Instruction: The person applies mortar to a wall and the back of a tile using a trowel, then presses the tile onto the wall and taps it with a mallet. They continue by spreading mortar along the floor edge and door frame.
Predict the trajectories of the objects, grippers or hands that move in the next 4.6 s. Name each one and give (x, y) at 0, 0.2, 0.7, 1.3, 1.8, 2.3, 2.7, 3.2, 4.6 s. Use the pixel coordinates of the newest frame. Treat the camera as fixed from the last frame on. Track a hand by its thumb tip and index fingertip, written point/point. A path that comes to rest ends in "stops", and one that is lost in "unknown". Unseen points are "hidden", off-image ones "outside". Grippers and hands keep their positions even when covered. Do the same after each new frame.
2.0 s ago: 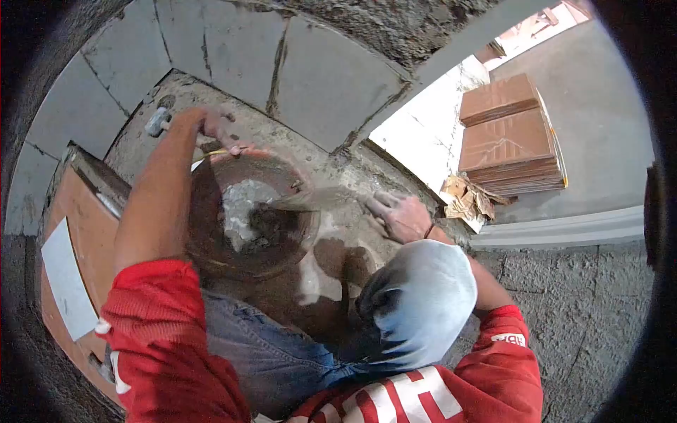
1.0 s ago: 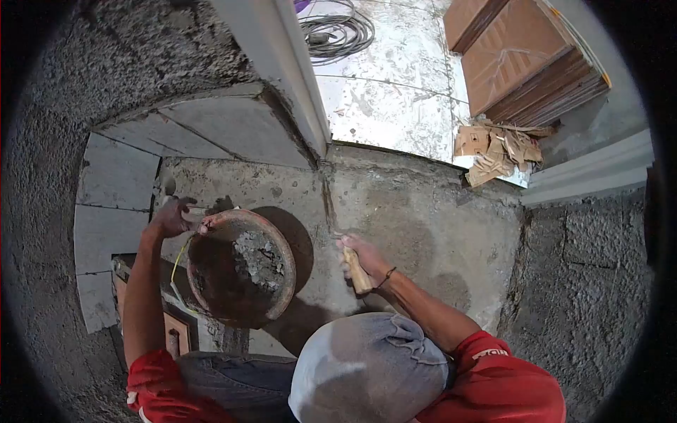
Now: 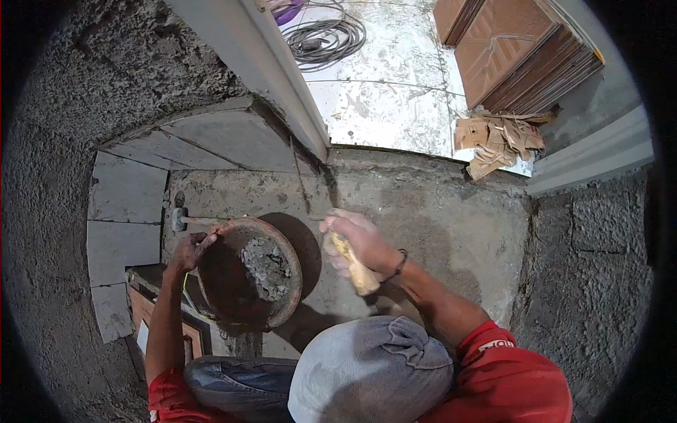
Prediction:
steel trowel with wooden handle: (319, 217) (340, 232) (331, 216) (351, 245) (331, 223) (329, 221) (310, 207) (92, 186) (84, 218)
orange mortar bucket with yellow handle: (249, 274) (249, 273) (249, 273) (248, 278) (244, 277) (243, 279) (227, 286) stops
left hand: (215, 236)/(210, 240) (215, 237)/(209, 238) (214, 236)/(210, 238) (215, 240)/(212, 243) (214, 237)/(207, 241) (217, 235)/(211, 235) (166, 244)/(160, 245) (143, 297)/(133, 304) (142, 298)/(131, 304)
right hand: (329, 222)/(326, 233) (348, 241)/(344, 249) (333, 219)/(335, 226) (360, 258)/(362, 263) (338, 249)/(351, 243) (341, 255)/(354, 243) (327, 242)/(335, 215) (107, 192)/(100, 178) (102, 223)/(99, 212)

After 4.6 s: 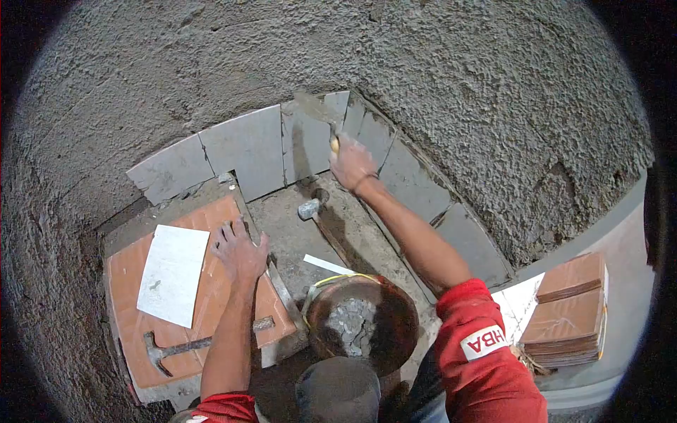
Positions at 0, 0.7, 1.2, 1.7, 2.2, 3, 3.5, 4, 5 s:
steel trowel with wooden handle: (328, 122) (369, 156) (340, 110) (343, 113) (361, 127) (409, 186) (417, 318) (451, 364) (373, 233)
right hand: (339, 156)/(344, 144) (361, 181)/(370, 174) (327, 120)/(334, 119) (328, 122)/(334, 123) (344, 139)/(350, 139) (391, 198)/(397, 194) (437, 330)/(440, 316) (480, 355)/(477, 349) (376, 245)/(381, 245)

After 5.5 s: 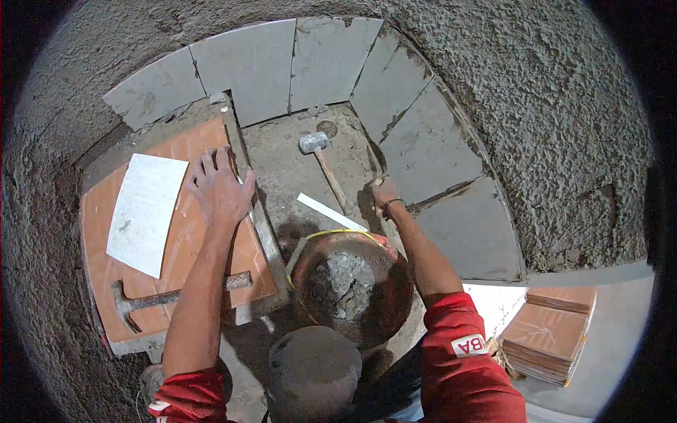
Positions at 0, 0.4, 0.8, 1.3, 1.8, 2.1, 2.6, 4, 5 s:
steel trowel with wooden handle: (376, 171) (366, 146) (360, 125) (357, 121) (345, 118) (342, 103) (350, 82) (375, 60) (405, 141)
right hand: (369, 186)/(379, 187) (360, 161)/(370, 161) (352, 138)/(359, 139) (353, 135)/(361, 136) (347, 117)/(338, 120) (345, 101)/(336, 103) (351, 79)/(345, 84) (364, 66)/(366, 76) (412, 158)/(406, 164)

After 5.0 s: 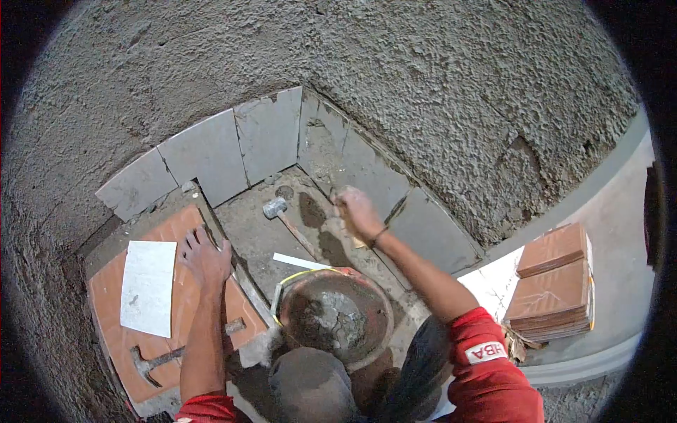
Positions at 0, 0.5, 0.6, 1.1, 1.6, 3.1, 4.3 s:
steel trowel with wooden handle: (333, 185) (399, 329) (405, 335) (441, 294) (401, 264) (379, 270) (345, 228)
right hand: (341, 196)/(340, 203) (422, 335)/(420, 322) (429, 346)/(428, 335) (433, 321)/(440, 317) (400, 283)/(409, 279) (379, 285)/(386, 284) (346, 245)/(352, 238)

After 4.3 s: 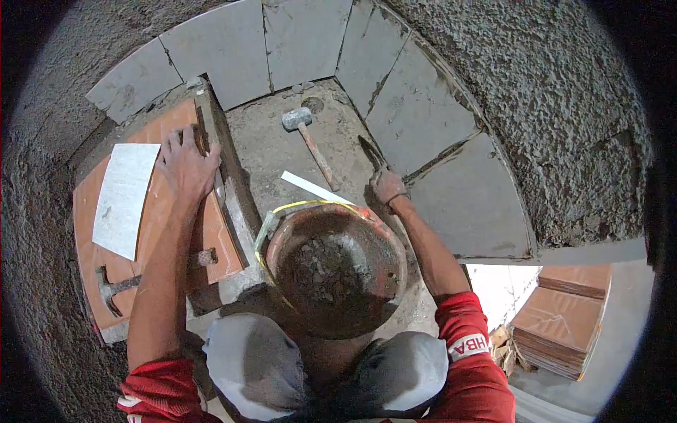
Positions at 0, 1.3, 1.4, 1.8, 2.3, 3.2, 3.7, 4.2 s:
steel trowel with wooden handle: (376, 161) (366, 149) (373, 159) (413, 304) (445, 325) (436, 340) (418, 329) (403, 284)
right hand: (372, 181)/(381, 174) (367, 167)/(377, 161) (380, 179)/(388, 168) (433, 311)/(432, 324) (448, 352)/(447, 351) (462, 365)/(464, 347) (462, 350)/(466, 343) (432, 315)/(440, 299)

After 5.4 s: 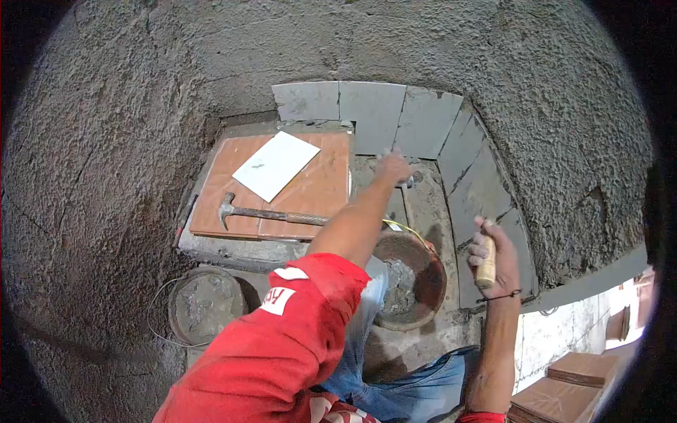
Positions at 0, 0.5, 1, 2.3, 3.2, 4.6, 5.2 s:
steel trowel with wooden handle: (488, 211) (471, 208) (377, 131) (298, 112) (294, 119) (298, 119) (309, 120)
left hand: (414, 169)/(394, 146) (399, 169)/(386, 147) (347, 161)/(338, 147) (348, 163)/(336, 151) (348, 167)/(336, 154) (348, 165)/(336, 146) (349, 164)/(336, 145)
right hand: (490, 221)/(480, 217) (463, 232)/(470, 224) (398, 153)/(399, 140) (316, 120)/(313, 113) (313, 124)/(311, 119) (318, 118)/(317, 114) (316, 125)/(313, 123)

